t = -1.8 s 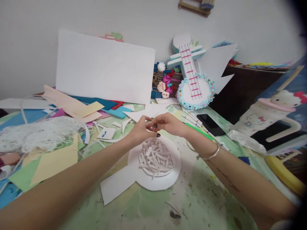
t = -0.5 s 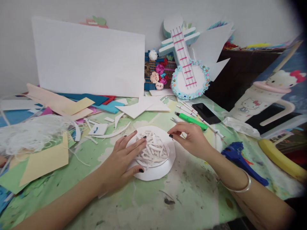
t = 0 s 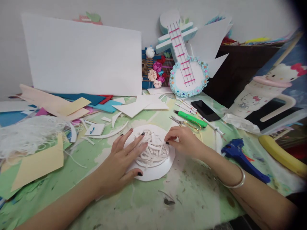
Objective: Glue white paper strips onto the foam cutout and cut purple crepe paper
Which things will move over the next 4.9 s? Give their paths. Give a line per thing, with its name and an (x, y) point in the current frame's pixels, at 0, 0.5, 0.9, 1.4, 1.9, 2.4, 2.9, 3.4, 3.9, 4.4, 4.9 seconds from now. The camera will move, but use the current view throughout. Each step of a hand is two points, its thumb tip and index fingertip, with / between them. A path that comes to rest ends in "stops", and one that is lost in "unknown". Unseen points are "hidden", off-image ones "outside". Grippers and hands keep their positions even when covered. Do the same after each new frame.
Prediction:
small white foam piece with blue mark: (95, 130) (95, 130) (95, 130) (95, 130) (95, 130) (95, 130) (94, 130) (96, 129) (72, 133) hidden hidden
short thin white strip: (89, 140) (89, 140) (89, 140) (89, 140) (89, 140) (89, 140) (89, 140) (89, 140) (89, 140) (88, 140) (129, 146)
small white foam scrap: (166, 142) (161, 142) (154, 141) (154, 139) stops
left hand: (141, 168)/(149, 144) (135, 155)/(142, 136) (133, 143)/(141, 135) (132, 141)/(135, 130) (121, 138)/(121, 129) (93, 125)/(88, 123) (81, 122)/(87, 121) (97, 130)/(94, 123) (73, 129)/(78, 128) (83, 137)/(86, 139) (125, 145)/(127, 146)
right hand: (170, 141)/(165, 143) (166, 141)/(161, 143) (159, 146)/(152, 148) (158, 146)/(152, 149) (159, 147)/(151, 148) (160, 148)/(152, 148) (163, 141)/(154, 140) (166, 137)/(158, 135) (166, 138)/(158, 137) (167, 136)/(159, 136) (167, 135)/(159, 135)

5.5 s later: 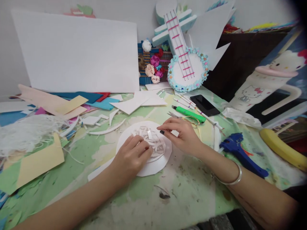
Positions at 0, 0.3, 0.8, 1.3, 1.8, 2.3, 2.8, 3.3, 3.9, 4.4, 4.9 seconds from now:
left hand: (148, 151)/(154, 152) (140, 147)/(150, 147) (49, 144)/(62, 140) (79, 140)/(78, 142) (82, 136)/(84, 138) (99, 140)/(102, 144) (108, 143)/(111, 147) (148, 139)/(151, 146) (146, 138)/(151, 140) (148, 138)/(153, 139) (139, 129)/(142, 126)
right hand: (165, 131)/(157, 131) (164, 141)/(157, 143) (160, 143)/(152, 149) (161, 138)/(153, 142) (161, 139)/(153, 142) (162, 137)/(153, 141) (163, 136)/(154, 139) (163, 138)/(154, 140) (159, 140)/(151, 144) (154, 141)/(153, 138) (158, 140)/(150, 143)

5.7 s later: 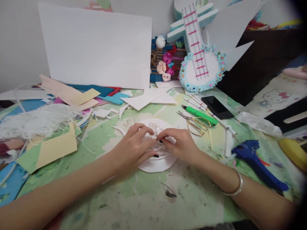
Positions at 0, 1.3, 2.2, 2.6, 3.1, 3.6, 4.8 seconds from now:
long curved white foam strip: (120, 130) (120, 130) (120, 130) (120, 130) (120, 130) (126, 144) (148, 141)
left hand: (155, 150)/(158, 142) (152, 142)/(159, 142) (155, 148)/(161, 144) (153, 139)/(158, 141) (133, 127)/(142, 127) (122, 135)/(131, 136) (129, 143)/(136, 141)
right hand: (164, 140)/(158, 140) (166, 136)/(159, 135) (171, 129)/(166, 128) (171, 131)/(166, 130) (168, 164)/(165, 169) (161, 177)/(167, 181) (170, 139)/(161, 140)

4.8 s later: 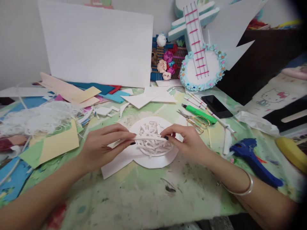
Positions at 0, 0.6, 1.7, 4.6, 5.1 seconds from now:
long curved white foam strip: (149, 138) (147, 139) (126, 119) (127, 123) (127, 123)
left hand: (131, 139)/(137, 138) (128, 140)/(135, 139) (115, 123)/(115, 120) (115, 105)/(118, 102) (116, 105)/(117, 102)
right hand: (170, 137)/(161, 137) (169, 138)/(161, 136) (172, 131)/(167, 128) outside outside

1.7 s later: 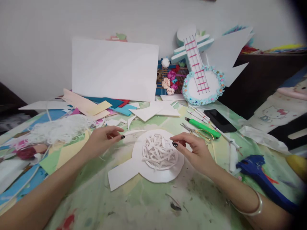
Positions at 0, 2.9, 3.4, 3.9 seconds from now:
large white foam board: (115, 70) outside hidden hidden
left hand: (124, 136)/(124, 133) (123, 117)/(125, 115) stops
right hand: (175, 145)/(171, 142) (281, 29)/(288, 28) outside (280, 57)/(302, 50)

